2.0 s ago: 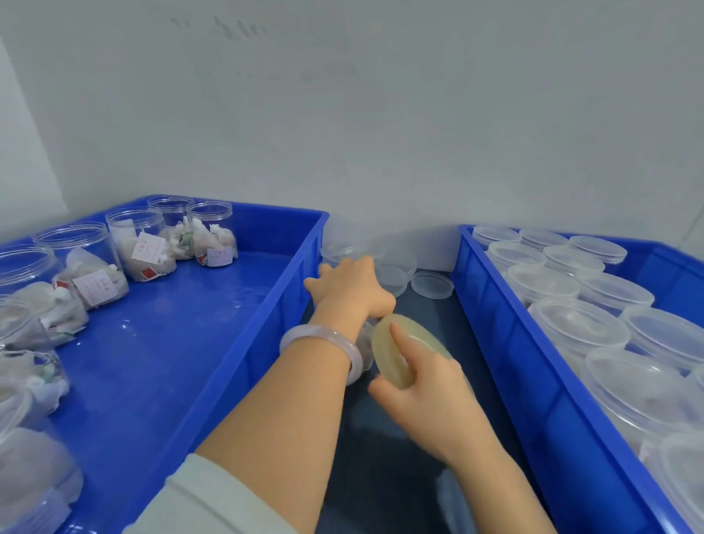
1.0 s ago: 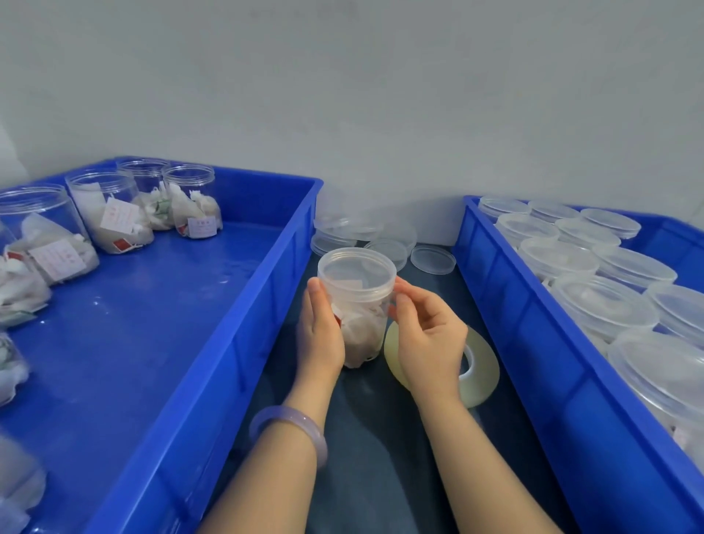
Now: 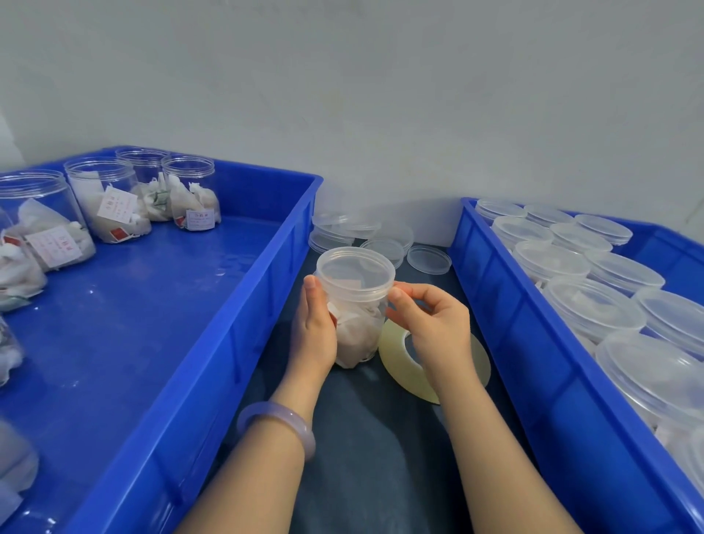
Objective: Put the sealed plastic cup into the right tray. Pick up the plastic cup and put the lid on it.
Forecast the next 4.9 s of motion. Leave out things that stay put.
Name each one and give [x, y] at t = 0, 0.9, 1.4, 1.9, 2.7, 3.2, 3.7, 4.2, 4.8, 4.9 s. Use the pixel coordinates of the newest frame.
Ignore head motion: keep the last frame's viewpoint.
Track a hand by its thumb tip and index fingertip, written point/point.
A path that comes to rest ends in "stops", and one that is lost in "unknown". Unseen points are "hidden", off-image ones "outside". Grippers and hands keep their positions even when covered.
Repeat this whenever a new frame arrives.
sealed clear plastic cup of tea bags: [355, 307] [354, 314] [354, 315] [357, 315] outside [647, 266] hidden hidden hidden hidden
clear plastic cup of tea bags with label: [192, 194] [192, 194] [192, 194] [192, 194] [192, 194] [192, 194] [192, 194] [192, 194] [217, 180] [246, 128]
left hand: [305, 276]/[335, 265] [348, 243]/[356, 239] [345, 246]/[349, 238] [345, 269]/[360, 266] outside [639, 254]/[632, 257] [365, 185]/[369, 183] [202, 208]/[195, 189] [217, 164]/[212, 166] [243, 117]/[243, 121]
right hand: [388, 289]/[388, 291] [384, 252]/[363, 249] [375, 248]/[372, 248] [382, 278]/[378, 254] outside [652, 247]/[638, 262] [422, 181]/[435, 174] [242, 223]/[258, 221] [244, 228]/[276, 197] [235, 211]/[309, 170]

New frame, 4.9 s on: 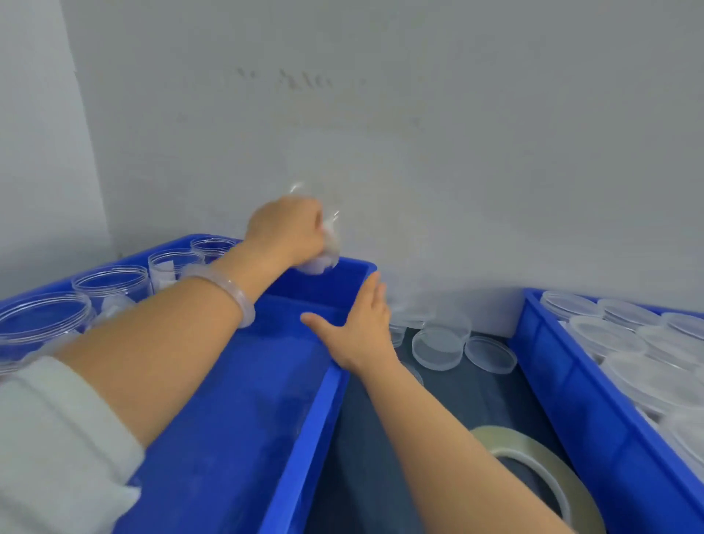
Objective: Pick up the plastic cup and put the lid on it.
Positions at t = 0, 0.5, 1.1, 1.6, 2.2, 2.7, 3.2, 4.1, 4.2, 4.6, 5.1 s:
clear plastic cup of tea bags with label: [313, 231] [427, 437] [437, 442] [458, 453] [450, 475] [432, 448] [434, 456] [437, 466] [437, 468] [437, 458] [432, 480]
translucent round plastic lid: [409, 378] [409, 378] [419, 349] [430, 315] [508, 342] [426, 395] [430, 394] [440, 413] [439, 414] [437, 400] [429, 420]
left hand: [314, 225]/[312, 227] [444, 303]/[434, 314] [410, 402]/[416, 404] [417, 330]/[429, 333] [390, 362]/[399, 334] [373, 394]/[415, 411] [380, 408]/[395, 448] [387, 410]/[413, 446] [388, 412]/[420, 447] [391, 411]/[400, 448] [379, 378]/[435, 394]
right hand: [300, 314]/[371, 270] [382, 519]/[431, 431] [409, 501]/[456, 426] [418, 495]/[467, 417] [462, 355]/[512, 287] [399, 430]/[365, 376] [384, 416]/[373, 358] [402, 436]/[386, 403] [406, 431]/[387, 403] [389, 413]/[391, 376] [394, 455]/[371, 415]

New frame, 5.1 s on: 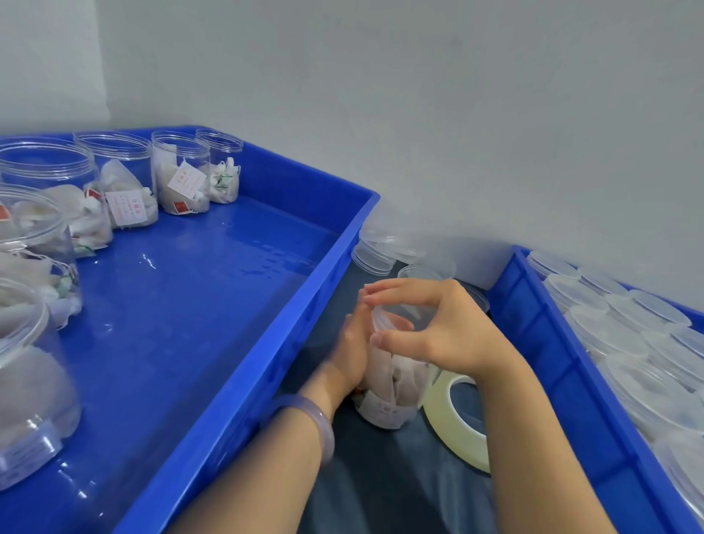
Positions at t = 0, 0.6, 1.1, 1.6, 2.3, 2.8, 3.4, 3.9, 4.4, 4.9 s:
clear plastic cup of tea bags with label: [396, 369] [408, 369] [402, 371] [396, 369] [402, 367] [403, 366] [406, 366] [406, 362] [403, 350] [402, 357]
translucent round plastic lid: [405, 320] [421, 315] [416, 326] [408, 322] [413, 325] [415, 328] [424, 328] [422, 322] [416, 314] [415, 309]
left hand: [367, 281]/[415, 301] [379, 300]/[403, 339] [379, 306]/[412, 331] [382, 305]/[398, 334] [384, 305]/[396, 338] [381, 303]/[393, 335] [382, 298]/[417, 325] [380, 302]/[393, 333] [367, 306]/[377, 325] [380, 313]/[380, 332]
right hand: [370, 336]/[356, 301] [372, 310]/[419, 286] [390, 353]/[378, 287] [379, 352]/[380, 287] [412, 378]/[380, 295] [398, 373]/[383, 294] [412, 355]/[403, 286] [425, 293]/[439, 279] [391, 349]/[412, 283] [363, 309]/[399, 267]

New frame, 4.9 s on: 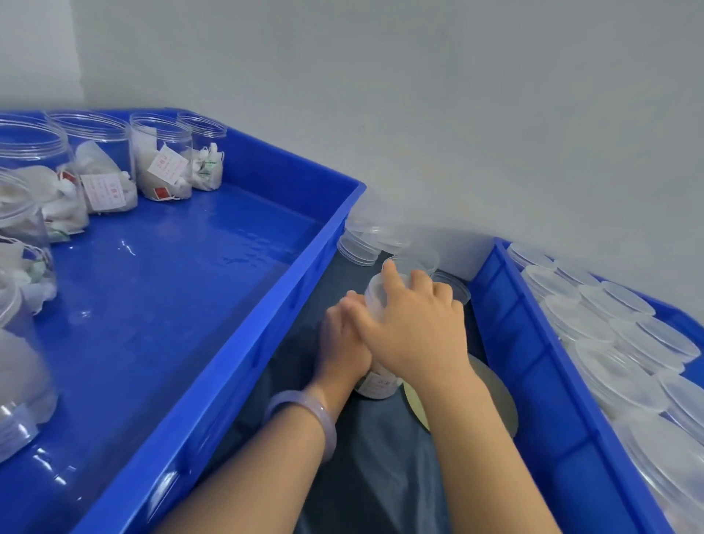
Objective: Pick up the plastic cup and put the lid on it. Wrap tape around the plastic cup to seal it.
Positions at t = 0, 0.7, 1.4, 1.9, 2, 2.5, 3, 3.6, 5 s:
roll of yellowish clear tape: [461, 399] [461, 399] [461, 399] [461, 399] [462, 400] [443, 368] [433, 365] [455, 357] [440, 359]
clear plastic cup of tea bags with label: [383, 341] [385, 340] [396, 337] [395, 307] stops
translucent round plastic lid: [396, 295] [401, 302] [404, 302] [402, 275] stops
left hand: [363, 301]/[363, 319] [349, 281]/[383, 308] [341, 287]/[376, 305] [367, 296]/[366, 304] [410, 341]/[413, 347] [411, 381]/[415, 317] [447, 384]/[427, 307] [457, 388]/[455, 323] [408, 346]/[420, 334]
right hand: [346, 296]/[382, 255] [365, 331]/[401, 267] [359, 324]/[436, 264] [396, 429]/[418, 412] [411, 422]/[431, 423] [442, 391]/[406, 359] [457, 355]/[431, 399] [470, 359]/[440, 334] [420, 365]/[419, 351]

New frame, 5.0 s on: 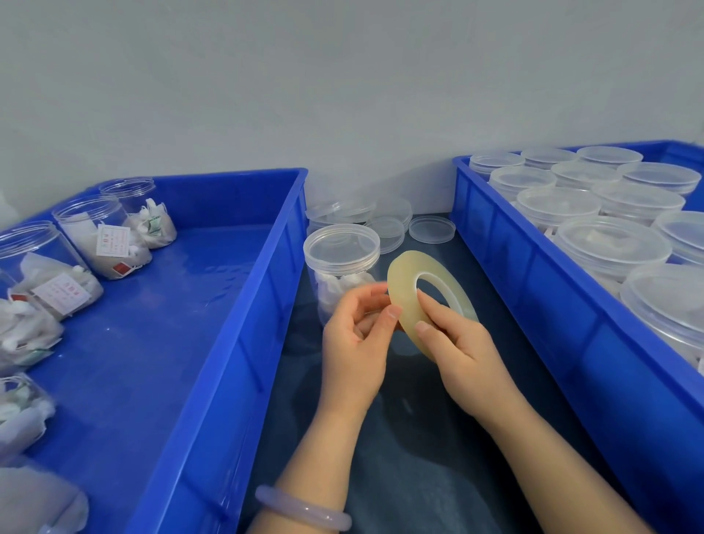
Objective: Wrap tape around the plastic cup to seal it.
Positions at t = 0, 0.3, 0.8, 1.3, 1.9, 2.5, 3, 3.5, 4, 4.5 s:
roll of yellowish clear tape: [432, 305] [434, 308] [431, 304] [434, 303] [444, 306] [452, 272] [442, 245] [435, 250] [422, 251] [434, 240]
clear plastic cup of tea bags with label: [343, 280] [343, 280] [343, 280] [343, 280] [343, 280] [343, 280] [343, 280] [355, 271] [356, 270] [366, 271]
translucent round plastic lid: [342, 246] [342, 246] [342, 246] [342, 246] [342, 246] [342, 246] [342, 246] [347, 239] [348, 239] [356, 240]
left hand: [395, 307]/[398, 292] [391, 306]/[400, 305] [401, 313]/[404, 310] [398, 309]/[397, 297] [399, 314]/[404, 321] [393, 294]/[396, 303] [395, 292]/[356, 237] [392, 286]/[347, 244] [390, 281]/[347, 245] [398, 277]/[343, 252]
right hand: [412, 321]/[405, 308] [406, 327]/[399, 315] [409, 325]/[410, 284] [404, 327]/[408, 314] [408, 319]/[415, 265] [410, 292]/[396, 271] [385, 263]/[380, 271] [368, 265]/[380, 272] [372, 263]/[378, 272] [370, 270]/[383, 248]

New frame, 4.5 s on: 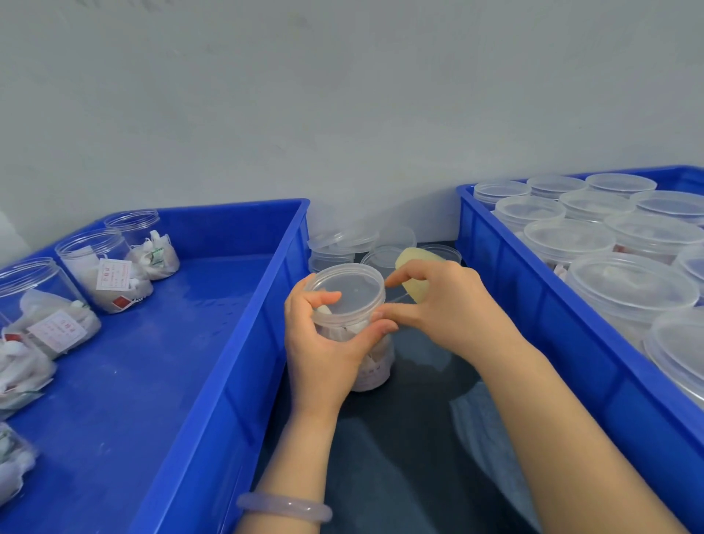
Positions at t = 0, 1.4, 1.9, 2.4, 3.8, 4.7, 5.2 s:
roll of yellowish clear tape: [435, 281] [462, 333] [469, 343] [458, 348] [450, 349] [459, 348] [454, 353]
clear plastic cup of tea bags with label: [355, 327] [367, 368] [378, 369] [362, 366] [345, 362] [349, 363] [357, 367]
translucent round plastic lid: [347, 291] [353, 307] [364, 304] [349, 307] [337, 305] [343, 307] [351, 309]
left hand: [396, 322]/[339, 294] [366, 322]/[344, 280] [371, 305]/[333, 280] [350, 297]/[335, 280] [351, 305]/[326, 280] [386, 318]/[323, 268] [390, 346]/[339, 272]
right hand: [368, 312]/[382, 288] [384, 323]/[376, 284] [385, 307]/[380, 296] [370, 342]/[373, 278] [360, 332]/[358, 310] [368, 350]/[365, 289] [367, 339]/[366, 302]

